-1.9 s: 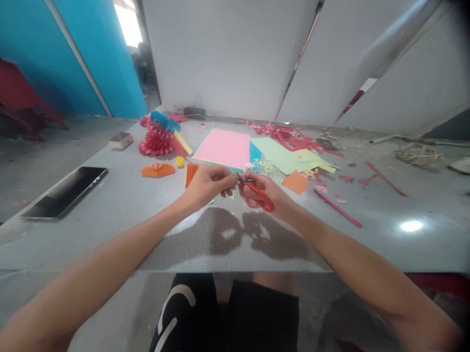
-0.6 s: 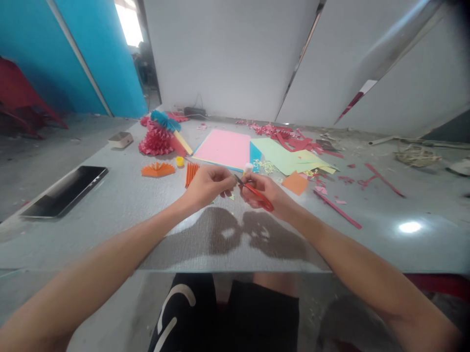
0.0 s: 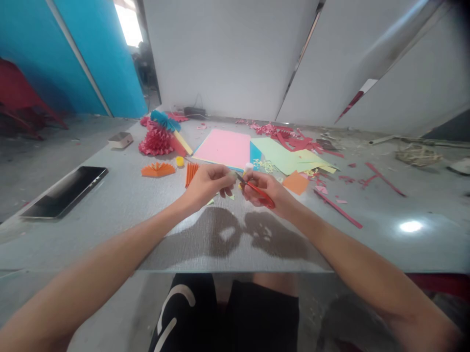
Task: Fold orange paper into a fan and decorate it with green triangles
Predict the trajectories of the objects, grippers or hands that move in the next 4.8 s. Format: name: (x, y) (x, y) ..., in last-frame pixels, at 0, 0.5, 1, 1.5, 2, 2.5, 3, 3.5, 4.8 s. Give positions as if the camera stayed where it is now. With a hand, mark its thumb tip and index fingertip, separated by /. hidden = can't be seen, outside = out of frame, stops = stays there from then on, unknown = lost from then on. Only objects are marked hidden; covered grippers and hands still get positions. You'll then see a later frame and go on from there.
right hand: (241, 187)/(246, 185) (242, 185)/(247, 185) (244, 195)/(247, 189) (244, 196)/(247, 189) (241, 187)/(243, 186) (241, 185)/(242, 188) (240, 187)/(242, 187) (239, 188)/(242, 188) (241, 183)/(245, 185)

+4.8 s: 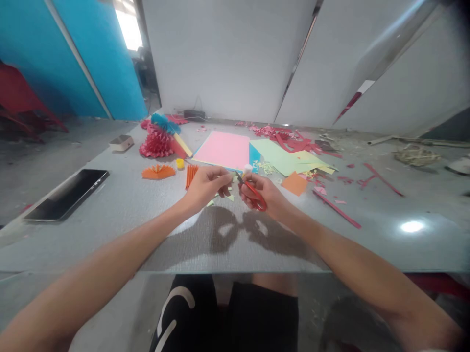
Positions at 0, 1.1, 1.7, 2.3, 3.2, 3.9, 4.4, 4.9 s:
left hand: (233, 178)/(230, 186) (234, 175)/(230, 185) (235, 175)/(228, 185) (233, 180)/(228, 191) (231, 184)/(229, 191) (233, 185)/(229, 191) (237, 187)/(232, 194) (237, 186)/(232, 194)
right hand: (240, 185)/(244, 186) (241, 186)/(245, 186) (240, 188)/(246, 186) (240, 192)/(244, 188) (239, 196)/(244, 190) (239, 190)/(242, 190) stops

